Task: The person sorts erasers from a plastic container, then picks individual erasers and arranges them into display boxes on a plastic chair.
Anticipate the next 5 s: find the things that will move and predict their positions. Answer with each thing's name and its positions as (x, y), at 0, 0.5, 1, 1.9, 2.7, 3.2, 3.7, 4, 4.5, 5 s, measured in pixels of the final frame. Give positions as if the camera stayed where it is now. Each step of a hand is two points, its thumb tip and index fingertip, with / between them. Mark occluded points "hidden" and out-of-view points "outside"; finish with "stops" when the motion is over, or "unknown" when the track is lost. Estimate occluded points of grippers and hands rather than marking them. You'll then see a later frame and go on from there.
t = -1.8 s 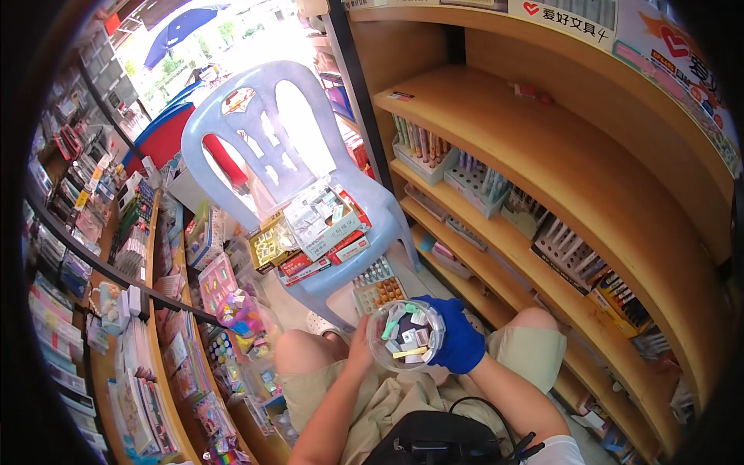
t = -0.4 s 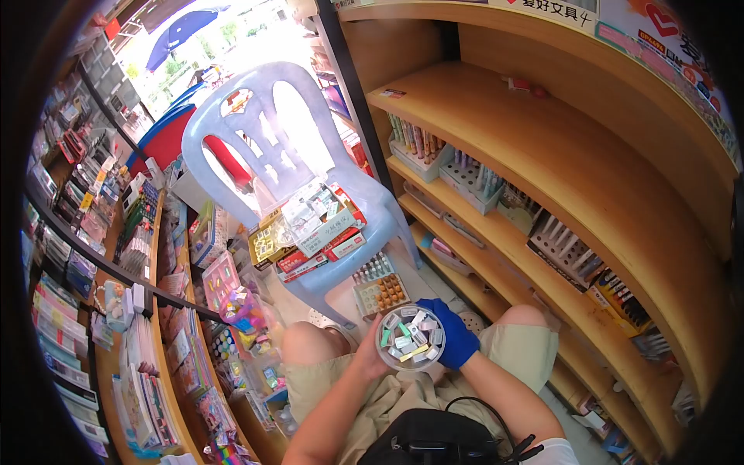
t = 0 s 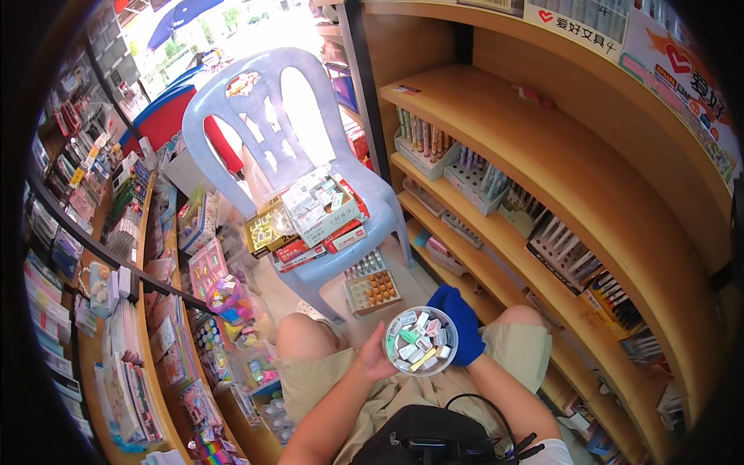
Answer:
clear round plastic tub of erasers: (421, 341) (402, 343) (402, 349) (407, 347) (410, 348) (410, 346) (408, 343) (408, 344) (414, 345) (417, 347)
blue cleaning cloth: (460, 324) (438, 342) (434, 354) (460, 351) (464, 353) (467, 351) (451, 360) (441, 364) (456, 361) (447, 366)
left hand: (378, 320)/(416, 320) (388, 320)/(421, 319) (392, 328)/(421, 328) (376, 324)/(415, 320) (376, 324)/(414, 321) (378, 323)/(413, 318) (389, 325)/(417, 322) (392, 327)/(421, 324) (390, 327)/(419, 324) (397, 330)/(427, 330)
right hand: (443, 298)/(435, 306) (426, 342)/(431, 331) (416, 360)/(413, 347) (422, 358)/(429, 346) (422, 355)/(418, 338) (424, 357)/(425, 334) (429, 365)/(426, 360) (420, 370)/(414, 367) (424, 370)/(419, 352) (430, 375)/(425, 368)

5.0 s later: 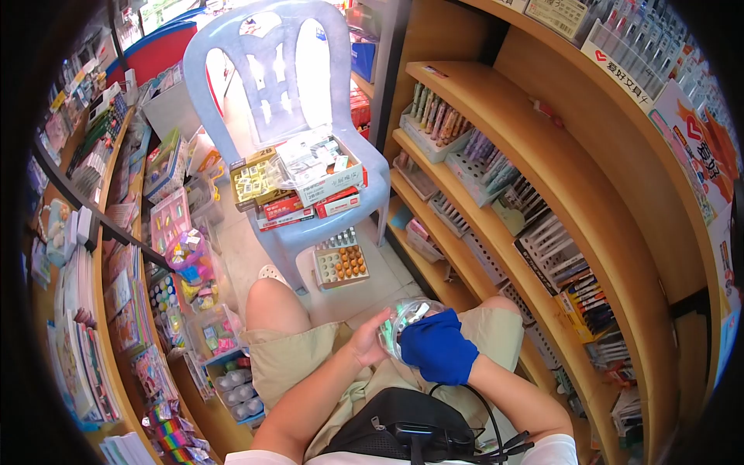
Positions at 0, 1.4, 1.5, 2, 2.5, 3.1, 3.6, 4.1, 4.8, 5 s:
blue cleaning cloth: (438, 348) (467, 337) stops
left hand: (389, 306)/(415, 309) (383, 301)/(414, 302) (383, 301)/(414, 301) (371, 300)/(409, 300) (378, 299)/(408, 301) stops
right hand: (420, 356)/(415, 348) (431, 336)/(428, 319) (432, 331)/(430, 314) (427, 340)/(429, 331) (423, 334)/(424, 325) (422, 346)/(422, 335) (426, 347)/(428, 338) (422, 336)/(426, 335) (423, 337)/(423, 331) (422, 327)/(421, 323)

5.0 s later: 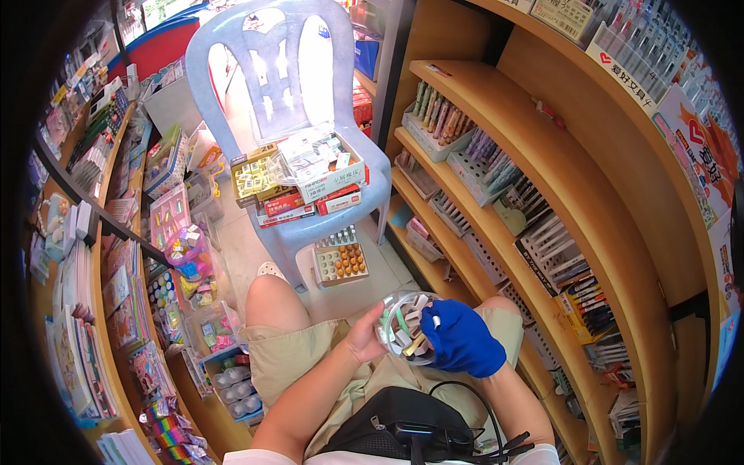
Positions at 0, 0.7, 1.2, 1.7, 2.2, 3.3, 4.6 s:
blue cleaning cloth: (464, 339) (459, 337) (467, 336) (469, 336) (459, 347) (441, 353) (472, 342)
right hand: (422, 326)/(421, 322) (414, 341)/(413, 324) (424, 332)/(423, 321) (430, 341)/(430, 325) (426, 340)/(427, 320) (422, 338)/(433, 325) (434, 324)/(440, 326)

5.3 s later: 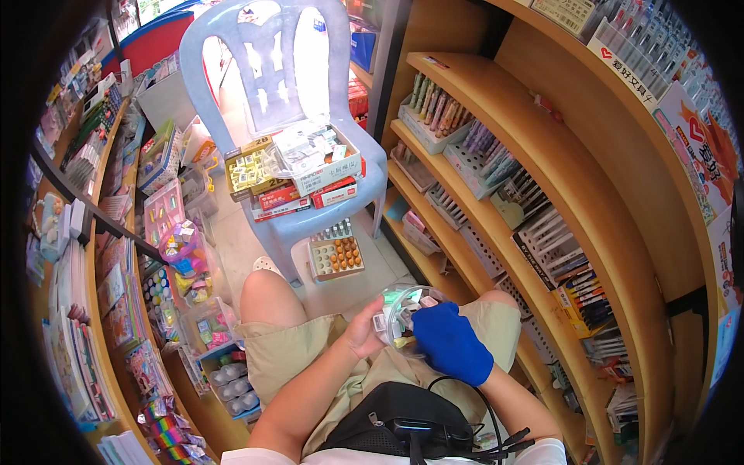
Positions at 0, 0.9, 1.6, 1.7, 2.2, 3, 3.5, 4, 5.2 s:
clear round plastic tub of erasers: (406, 316) (395, 312) (393, 312) (392, 310) (392, 314) (395, 318) (403, 316) (395, 311) (384, 299)
blue cleaning cloth: (452, 343) (434, 335) (437, 338) (431, 337) (427, 337) (437, 333) (493, 320) (479, 316) (441, 306)
left hand: (381, 295)/(408, 294) (377, 293)/(403, 290) (369, 292)/(402, 291) (371, 292)/(405, 292) (379, 299)/(407, 299) (385, 298)/(408, 296) (361, 288)/(399, 288) (351, 286)/(391, 284) (353, 282)/(379, 273)
right hand: (420, 337)/(415, 329) (420, 327)/(422, 311) (412, 335)/(406, 319) (409, 336)/(401, 319) (410, 341)/(408, 335) (411, 335)/(406, 320) (456, 307)/(477, 294) (437, 324)/(479, 315) (412, 305)/(410, 277)

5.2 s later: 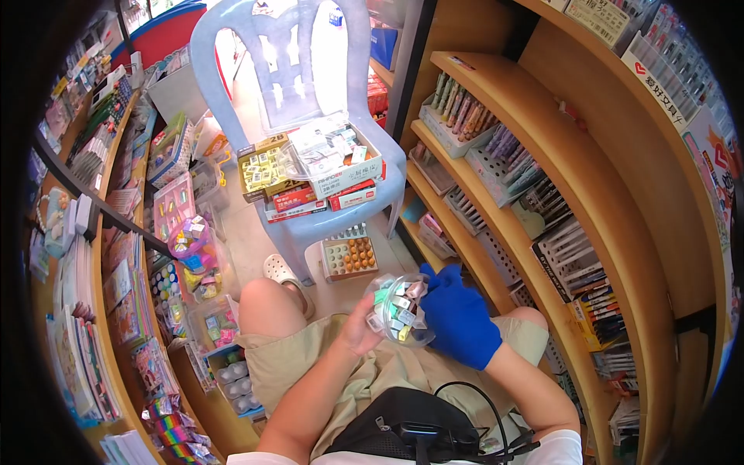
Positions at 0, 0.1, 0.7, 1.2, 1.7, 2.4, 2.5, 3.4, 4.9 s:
clear round plastic tub of erasers: (401, 309) (403, 312) (403, 319) (410, 317) (402, 313) (393, 313) (393, 313) (407, 315) (419, 280)
blue cleaning cloth: (459, 319) (455, 323) (444, 335) (463, 334) (460, 333) (438, 336) (438, 336) (480, 310) (458, 306)
left hand: (370, 292)/(397, 281) (375, 295)/(400, 285) (384, 305)/(407, 299) (380, 296)/(409, 293) (372, 294)/(404, 288) (376, 298)/(405, 293) (376, 298)/(406, 292) (356, 288)/(402, 286) (299, 152)/(297, 141)
right hand: (430, 316)/(429, 288) (432, 315)/(428, 293) (420, 331)/(423, 312) (423, 341)/(430, 312) (432, 328)/(430, 303) (415, 339)/(413, 328) (415, 339)/(414, 328) (438, 326)/(443, 295) (446, 278)/(435, 267)

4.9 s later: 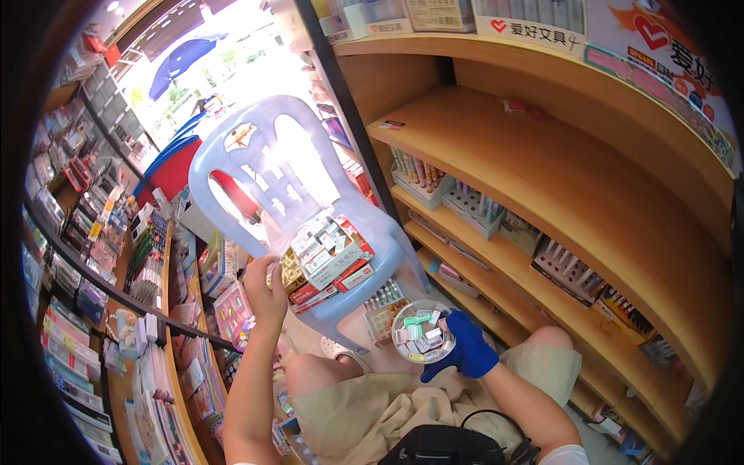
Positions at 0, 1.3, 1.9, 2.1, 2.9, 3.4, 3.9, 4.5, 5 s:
clear round plastic tub of erasers: (423, 332) (416, 350) (418, 347) (419, 350) hidden hidden outside outside outside
blue cleaning cloth: (467, 346) (459, 358) (465, 359) (472, 359) hidden hidden outside outside hidden
clear round plastic lid: (282, 270) (412, 346) (416, 344) (419, 347) hidden hidden outside outside outside
left hand: (279, 266)/(275, 259) (399, 341)/(391, 332) (399, 349)/(395, 337) (382, 347)/(392, 339) (375, 345)/(385, 344) (399, 341)/(406, 345) (384, 350)/(389, 356) (379, 358)/(383, 363) (398, 348)/(403, 349)
right hand: (446, 325)/(439, 316) (428, 368)/(429, 346) (436, 354)/(437, 345) (439, 359)/(440, 347) unknown

